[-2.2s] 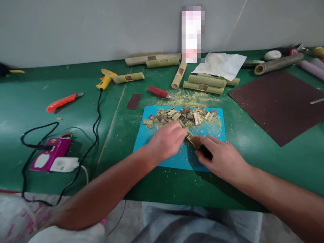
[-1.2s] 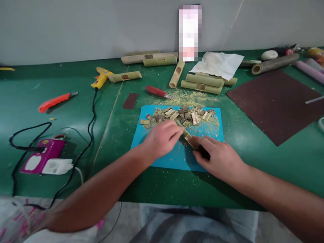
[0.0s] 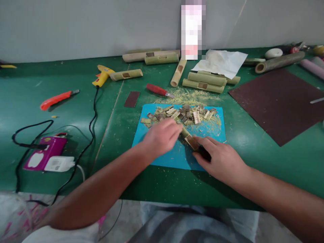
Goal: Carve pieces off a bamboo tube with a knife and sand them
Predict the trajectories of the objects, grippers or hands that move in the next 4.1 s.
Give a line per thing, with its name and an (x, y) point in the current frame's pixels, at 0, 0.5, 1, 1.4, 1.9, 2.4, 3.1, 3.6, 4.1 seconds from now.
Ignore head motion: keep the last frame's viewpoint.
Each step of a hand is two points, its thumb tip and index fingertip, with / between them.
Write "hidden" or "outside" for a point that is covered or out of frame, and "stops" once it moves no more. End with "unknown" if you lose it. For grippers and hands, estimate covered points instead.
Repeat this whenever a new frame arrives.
left hand: (184, 131)/(185, 133) (181, 129)/(182, 132) (182, 130)/(183, 132) (180, 129)/(180, 134) (179, 126)/(180, 128) (182, 131)/(183, 132) (182, 133)/(183, 134) (184, 135)/(185, 135) (184, 136)/(186, 135)

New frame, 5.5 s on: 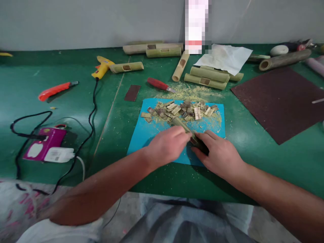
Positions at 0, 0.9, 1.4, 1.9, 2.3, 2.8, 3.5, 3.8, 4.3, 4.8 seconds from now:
green bamboo tube with a cut slot: (191, 136) (191, 136) (192, 137) (191, 134) (191, 136) (192, 136) (200, 151) stops
small dark brown sandpaper rectangle: (133, 93) (133, 93) (133, 93) (133, 93) (133, 93) (133, 94) (153, 100) (177, 118) (189, 124) (187, 122)
left hand: (186, 134)/(186, 136) (184, 129)/(185, 130) (185, 132)/(186, 133) (171, 113)/(173, 114) (137, 96)/(128, 89) (139, 100)/(124, 79) (160, 94)/(154, 75) (183, 110)/(178, 91) (191, 117)/(189, 124) (185, 120)/(184, 124)
right hand: (195, 146)/(195, 138) (195, 146)/(195, 136) (195, 146)/(194, 137) (195, 145)/(194, 135) (196, 144)/(196, 134) (197, 143)/(196, 131) (189, 136)/(190, 110) (185, 130)/(187, 117) (200, 115)/(203, 122) (192, 122)/(194, 123)

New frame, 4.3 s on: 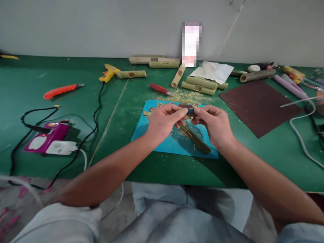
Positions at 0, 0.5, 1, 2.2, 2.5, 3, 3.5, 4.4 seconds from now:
small dark brown sandpaper rectangle: (186, 109) (185, 106) (190, 105) (190, 110) (190, 109) (189, 108) (189, 108) (191, 116)
left hand: (187, 110)/(185, 117) (182, 112)/(181, 116) (188, 117)/(177, 94) (192, 123)/(184, 133) (189, 119)/(183, 134) (185, 118)/(181, 133) (188, 121)/(186, 130) (190, 119)/(183, 127)
right hand: (194, 109)/(197, 116) (188, 114)/(189, 117) (188, 118)/(195, 124) (188, 124)/(197, 131) (188, 122)/(196, 131) (192, 118)/(195, 132) (191, 118)/(197, 130) (194, 121)/(195, 131)

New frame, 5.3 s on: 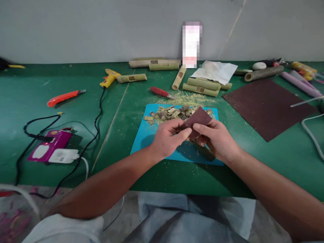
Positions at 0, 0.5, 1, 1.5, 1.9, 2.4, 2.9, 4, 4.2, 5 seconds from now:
green bamboo tube with a cut slot: (199, 146) (199, 146) (199, 146) (199, 146) (199, 146) (189, 136) (189, 131) (187, 130) (187, 131) (187, 133)
small dark brown sandpaper rectangle: (196, 122) (200, 120) (201, 117) (253, 91) (246, 95) (238, 100) stops
narrow folded sandpaper strip: hidden hidden (185, 123) (169, 113) (168, 121) (168, 124) (166, 121) (171, 120) (173, 124) hidden
left hand: (193, 130)/(186, 137) (195, 127)/(187, 139) (196, 123)/(188, 137) (176, 107)/(177, 115) (177, 120)/(179, 117) (176, 122)/(178, 120) (175, 119)/(177, 114) (177, 121)/(180, 118) (177, 121)/(180, 118) (179, 125)/(182, 122)
right hand: (194, 123)/(194, 131) (195, 122)/(199, 131) (197, 116)/(201, 125) (248, 87)/(251, 100) (233, 93)/(226, 104) (195, 148)/(202, 146) (193, 141)/(198, 141) (191, 141)/(195, 138) stops

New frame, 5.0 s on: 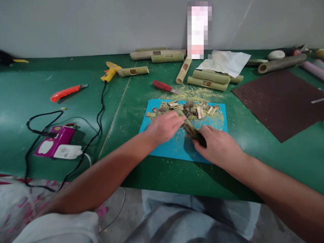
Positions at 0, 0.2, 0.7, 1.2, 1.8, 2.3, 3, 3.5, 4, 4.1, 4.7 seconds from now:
left hand: (183, 122)/(186, 119) (182, 121)/(185, 118) (183, 122)/(187, 118) (181, 120)/(185, 116) (183, 122)/(186, 119) (182, 122)/(186, 118) (182, 122)/(185, 119) (179, 117)/(181, 116) (183, 122)/(185, 121) (185, 126)/(187, 124) (177, 113)/(179, 114)

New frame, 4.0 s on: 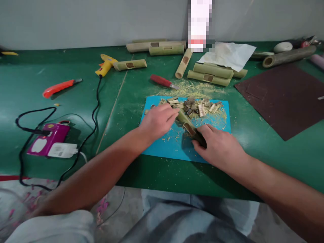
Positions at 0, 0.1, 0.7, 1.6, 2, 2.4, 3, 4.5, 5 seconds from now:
narrow folded sandpaper strip: (172, 115) (171, 115) (167, 114) (170, 114) (179, 112) (178, 112) hidden hidden hidden
left hand: (183, 121)/(185, 119) (185, 124)/(188, 122) (177, 111)/(179, 112) (176, 113)/(180, 110) (182, 122)/(185, 117) (181, 120)/(183, 116) (185, 125)/(187, 121) (190, 131)/(192, 126) (189, 130)/(191, 126)

